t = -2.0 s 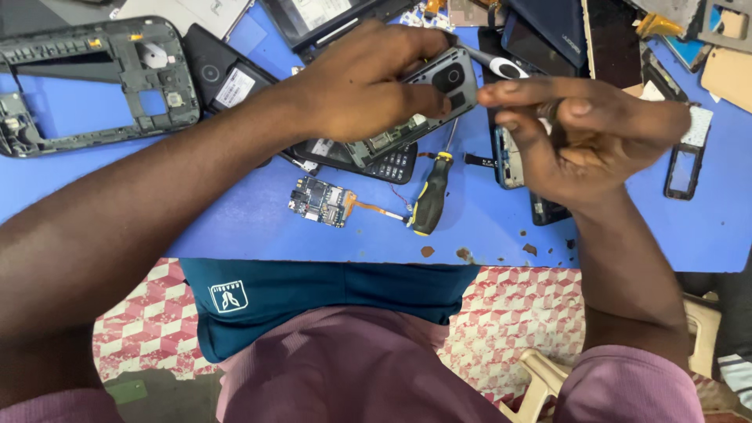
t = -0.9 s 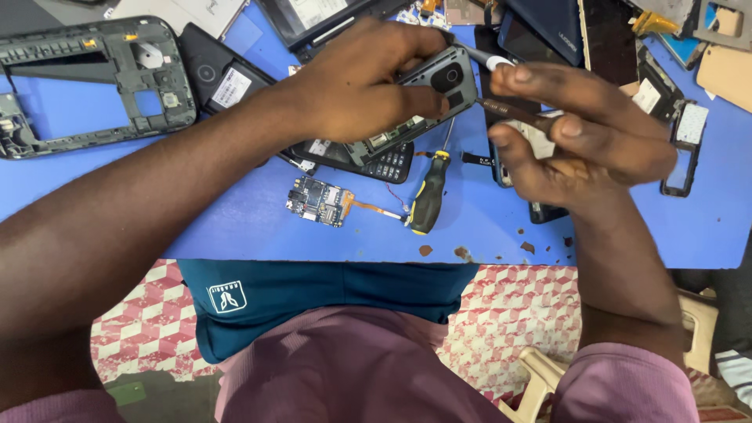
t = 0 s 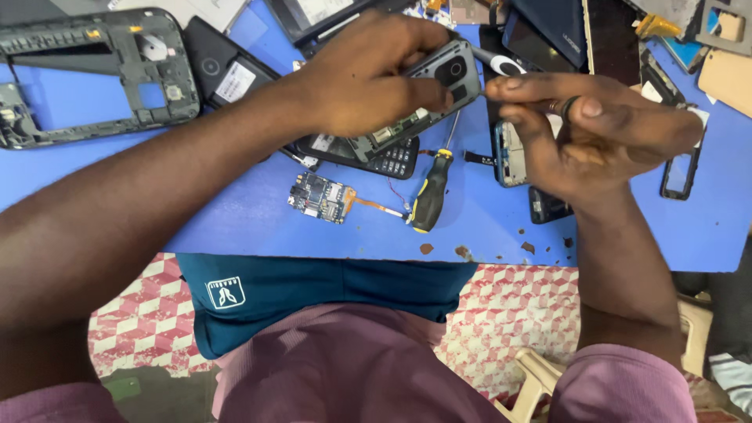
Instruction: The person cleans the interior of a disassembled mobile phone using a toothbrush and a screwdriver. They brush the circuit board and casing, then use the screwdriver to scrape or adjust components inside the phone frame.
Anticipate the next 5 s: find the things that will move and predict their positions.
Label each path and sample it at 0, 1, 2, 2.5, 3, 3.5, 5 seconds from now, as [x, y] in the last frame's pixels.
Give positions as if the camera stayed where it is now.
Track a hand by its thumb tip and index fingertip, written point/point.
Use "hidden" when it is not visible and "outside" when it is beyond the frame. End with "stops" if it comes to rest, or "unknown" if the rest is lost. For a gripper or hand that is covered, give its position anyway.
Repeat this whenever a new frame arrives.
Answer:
right hand: [508, 110]/[580, 92] [503, 110]/[585, 89] [493, 114]/[588, 99] [490, 108]/[581, 78] [485, 114]/[585, 87] [491, 116]/[579, 92] [493, 114]/[564, 90]

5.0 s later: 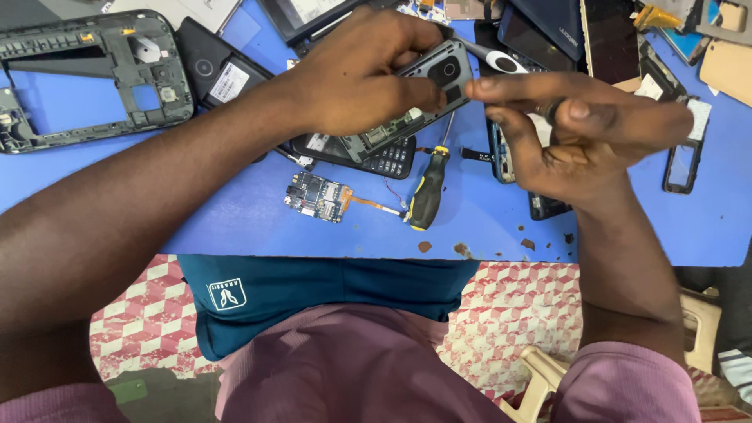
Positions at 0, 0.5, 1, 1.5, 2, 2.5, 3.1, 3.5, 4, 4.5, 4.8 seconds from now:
grey phone with back cover removed: [411, 101] [415, 99] [413, 104] [413, 110] [411, 113] [401, 130] [396, 139] stops
thin copper precision screwdriver: [523, 106] [565, 89] [584, 58] [536, 30] [531, 28] [561, 44] [542, 52] [537, 55] [542, 58] [536, 71] [567, 58]
left hand: [434, 99]/[427, 86] [431, 107]/[431, 89] [434, 113]/[433, 97] [431, 119]/[428, 97] [434, 119]/[435, 98] [426, 140]/[417, 115] [421, 157]/[418, 130] [422, 160]/[418, 132] stops
right hand: [492, 111]/[562, 86] [523, 88]/[607, 59] [544, 57]/[687, 33] [508, 44]/[590, 11] [499, 42]/[578, 11] [557, 42]/outside [544, 54]/outside [531, 61]/outside [526, 65]/outside [504, 90]/[625, 7] [534, 76]/[688, 8]

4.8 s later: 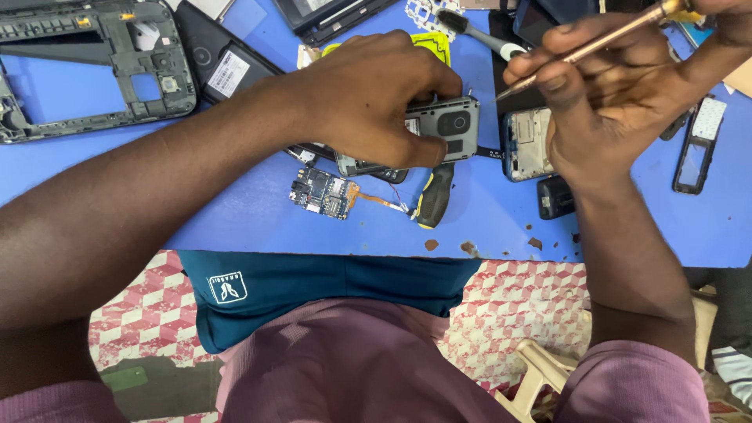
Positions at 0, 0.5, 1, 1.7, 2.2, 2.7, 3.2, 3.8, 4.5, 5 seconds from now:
thin copper precision screwdriver: [590, 48] [569, 55] [571, 55] [566, 53] [566, 51] [581, 51] [554, 46] [561, 46] [544, 52] [554, 48]
left hand: [435, 157]/[427, 124] [433, 158]/[426, 127] [434, 158]/[424, 127] [432, 159]/[431, 128] [432, 162]/[431, 132] [436, 158]/[437, 127] [439, 159]/[445, 125] [438, 159]/[442, 126] [439, 160]/[436, 128] [442, 151]/[438, 118]
right hand: [555, 66]/outside [533, 75]/[673, 15] [541, 75]/[682, 10] [537, 70]/outside [544, 60]/outside [556, 60]/outside [558, 41]/outside [565, 41]/outside [555, 46]/outside [575, 28]/outside

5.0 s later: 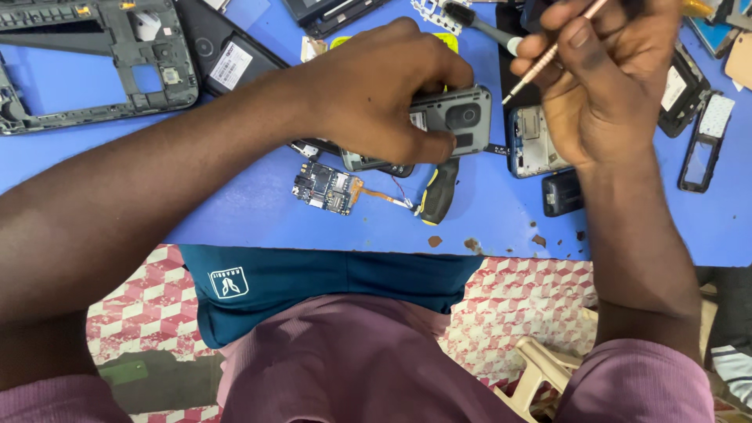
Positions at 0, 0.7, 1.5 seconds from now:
grey phone with back cover removed: [417, 129] [415, 110] [415, 100]
thin copper precision screwdriver: [557, 48] [520, 124] [494, 144]
left hand: [445, 150]/[441, 117] [437, 130]/[439, 97] [437, 119]/[428, 90]
right hand: [578, 28]/outside [509, 140]/[552, 70] [487, 150]/[526, 99]

